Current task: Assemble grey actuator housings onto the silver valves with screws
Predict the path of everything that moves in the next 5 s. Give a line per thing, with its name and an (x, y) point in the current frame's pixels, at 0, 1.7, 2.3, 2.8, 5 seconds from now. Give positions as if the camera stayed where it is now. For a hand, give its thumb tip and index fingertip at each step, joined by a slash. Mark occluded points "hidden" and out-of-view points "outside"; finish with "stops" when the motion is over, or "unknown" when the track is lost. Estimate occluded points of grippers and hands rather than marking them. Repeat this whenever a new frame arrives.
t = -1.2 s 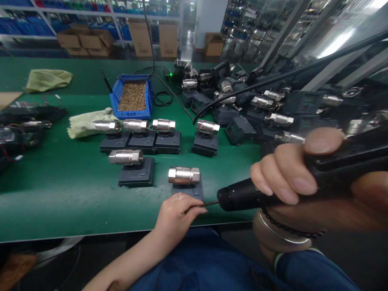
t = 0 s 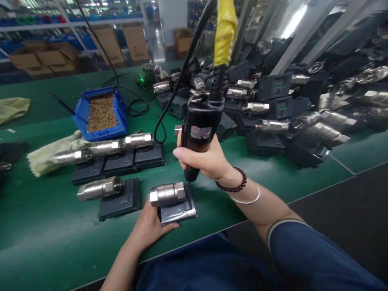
black electric screwdriver: (200, 129) hidden (145, 242) (133, 213) hidden
grey actuator housing with silver valve: (173, 202) (166, 211) (181, 197) (179, 200) hidden
left hand: (174, 222)/(167, 197) (158, 226)/(162, 226) (184, 230)/(170, 187) (184, 223)/(173, 189) unknown

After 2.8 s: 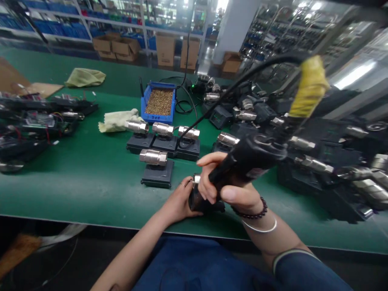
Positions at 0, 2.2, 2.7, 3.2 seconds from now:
black electric screwdriver: (239, 166) hidden hidden (251, 179)

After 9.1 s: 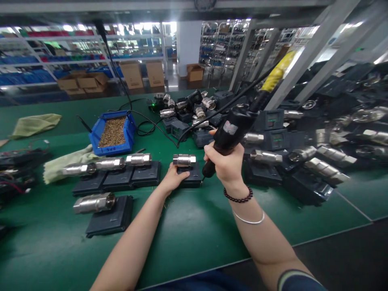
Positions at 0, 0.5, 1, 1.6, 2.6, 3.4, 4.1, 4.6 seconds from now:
black electric screwdriver: (226, 139) (217, 138) (277, 147) (262, 153) (225, 184) (225, 192) (223, 171) (201, 160)
grey actuator housing with silver valve: (187, 170) (189, 170) (196, 191) (209, 226) stops
right hand: (205, 146)/(208, 136) (198, 150)/(201, 142) (258, 152)/(256, 125) (256, 143)/(267, 127) (216, 160)/(230, 152) (230, 187)/(232, 154) (207, 169)/(214, 150) (183, 175)/(184, 157)

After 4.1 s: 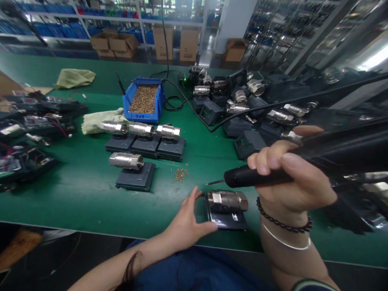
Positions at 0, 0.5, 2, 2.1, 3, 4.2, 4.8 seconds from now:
black electric screwdriver: (309, 158) (260, 141) (229, 142) (227, 143) (331, 215) (310, 224) (318, 242)
grey actuator housing with silver valve: (226, 209) (227, 209) (222, 209) (222, 209) (218, 215) (221, 209) (224, 210)
left hand: (215, 221)/(197, 184) (227, 233)/(203, 185) (228, 233)/(204, 183) (227, 233)/(204, 183) (180, 193)/(181, 196) (217, 236)/(220, 192) (202, 226)/(209, 190)
right hand: (280, 151)/(301, 130) (228, 153)/(233, 134) (207, 167)/(203, 146) (207, 168)/(206, 152) outside (243, 226)/(251, 199) (310, 272)/(298, 210)

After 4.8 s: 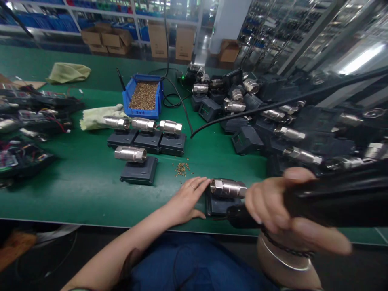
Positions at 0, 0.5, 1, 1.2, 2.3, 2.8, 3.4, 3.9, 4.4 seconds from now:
black electric screwdriver: (309, 202) (335, 213) (345, 220) (343, 218) (296, 145) (371, 149) (312, 167) (244, 150) (235, 152)
grey actuator housing with silver valve: (226, 198) (226, 197) (226, 197) (226, 197) (219, 194) (225, 194) (264, 157) stops
left hand: (203, 216)/(209, 182) (190, 187)/(191, 190) (211, 205)/(202, 202) (212, 205)/(203, 203) (214, 208)/(206, 188) (214, 205)/(210, 180) (201, 195)/(209, 189) (176, 188)/(179, 182) (176, 184)/(179, 186)
right hand: (303, 226)/(294, 180) (373, 230)/(377, 188) outside outside (265, 151)/(273, 148) (315, 159)/(315, 128) (263, 160)/(279, 147) (212, 151)/(222, 138) (212, 152)/(224, 134)

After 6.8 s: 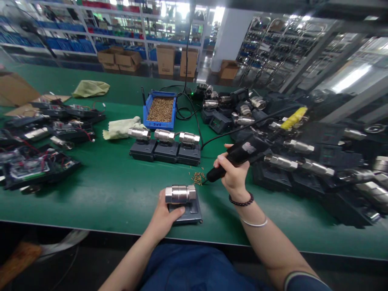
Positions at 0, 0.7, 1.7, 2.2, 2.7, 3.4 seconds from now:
black electric screwdriver: (236, 158) (285, 163) (203, 135) (184, 145) (176, 145) (219, 145)
grey actuator housing with silver valve: hidden (187, 207) (191, 206) (194, 207) (193, 206) (200, 207)
right hand: (217, 156)/(224, 148) (278, 150)/(306, 131) (180, 146)/(188, 130) (164, 158)/(168, 144) (157, 164)/(158, 148) (199, 147)/(204, 137)

